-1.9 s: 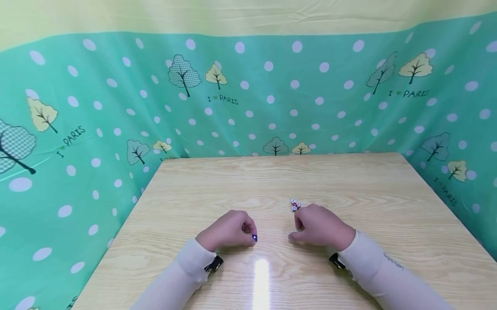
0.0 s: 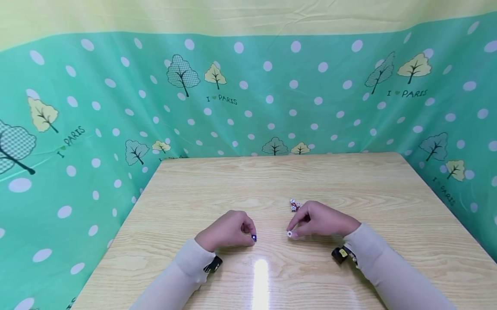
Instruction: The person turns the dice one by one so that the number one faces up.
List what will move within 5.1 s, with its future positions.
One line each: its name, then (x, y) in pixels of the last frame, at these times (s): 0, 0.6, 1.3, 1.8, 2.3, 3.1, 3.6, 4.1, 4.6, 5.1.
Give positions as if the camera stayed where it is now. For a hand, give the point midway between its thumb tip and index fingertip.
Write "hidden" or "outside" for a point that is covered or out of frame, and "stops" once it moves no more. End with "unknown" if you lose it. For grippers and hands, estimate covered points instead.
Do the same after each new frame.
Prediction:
blue die: (254, 238) (254, 237) (247, 232) (234, 219) (222, 212) (218, 210) stops
white die: (290, 233) (293, 237) (293, 236) (291, 238) (281, 240) (266, 244) stops
left hand: (249, 243) (249, 243) (243, 237) (230, 224) (219, 217) (214, 214) (217, 209) (236, 221) (256, 240) (260, 249)
right hand: (289, 237) (292, 241) (292, 241) (291, 242) (280, 245) (264, 249) (265, 247) (277, 238) (291, 221) (302, 212)

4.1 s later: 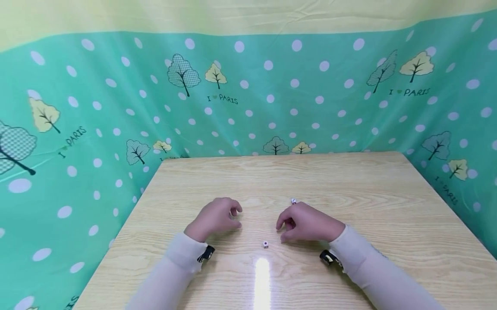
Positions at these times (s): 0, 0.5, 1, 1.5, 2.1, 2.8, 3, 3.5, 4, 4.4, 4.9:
white die: (304, 208) (304, 208) (304, 208) (306, 209) (303, 231) (300, 236) stops
left hand: (237, 220) (257, 240) (262, 249) (258, 249) stops
right hand: (278, 238) (293, 221) (303, 212) (305, 214) (303, 236) (297, 242) (298, 242) (297, 243) stops

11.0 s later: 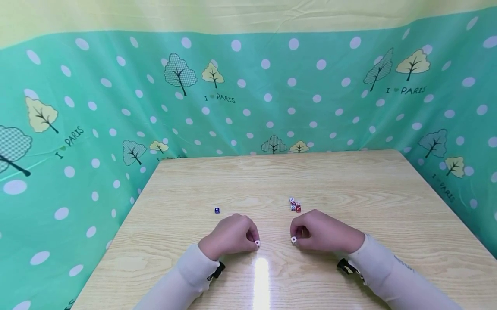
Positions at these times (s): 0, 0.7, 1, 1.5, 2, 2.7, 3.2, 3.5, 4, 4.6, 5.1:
white die: (257, 243) (258, 243) (257, 243) (253, 235) (241, 223) (225, 212) (222, 209) stops
white die: (294, 239) (297, 239) (297, 239) (292, 241) (286, 244) (277, 244) (273, 245) (270, 246) (268, 248) stops
left hand: (253, 248) (252, 248) (253, 248) (249, 241) (238, 226) (223, 215) (219, 213) (218, 213) (217, 213) (217, 213) (228, 218)
right hand: (294, 244) (298, 243) (297, 242) (294, 245) (287, 247) (280, 247) (276, 248) (272, 250) (271, 252) (269, 255) (274, 243)

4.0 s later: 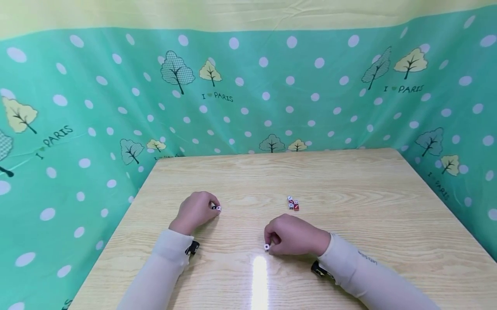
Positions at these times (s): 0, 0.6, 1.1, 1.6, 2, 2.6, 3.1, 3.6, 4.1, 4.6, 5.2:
white die: (266, 247) (265, 249) (265, 250) (265, 250) (265, 250) (265, 249) (262, 248) (256, 241) stops
red die: (296, 208) (296, 208) (296, 208) (296, 207) (296, 207) (297, 208) (300, 222) (299, 238) stops
left hand: (215, 212) (215, 212) (227, 218) (250, 243) (257, 254) (260, 255) (257, 252) (251, 245) stops
right hand: (269, 251) (267, 254) (273, 242) (288, 219) (295, 213) (296, 213) (300, 226) (299, 243) stops

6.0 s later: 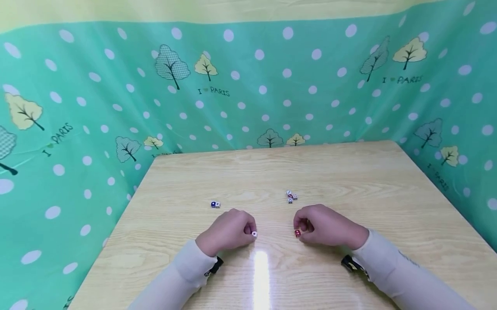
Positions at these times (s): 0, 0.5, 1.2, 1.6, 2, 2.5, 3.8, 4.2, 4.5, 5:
right hand: (298, 236) (297, 238) (295, 240) (294, 240) (296, 240) (299, 241) (299, 239) (298, 240) (297, 242) (298, 246)

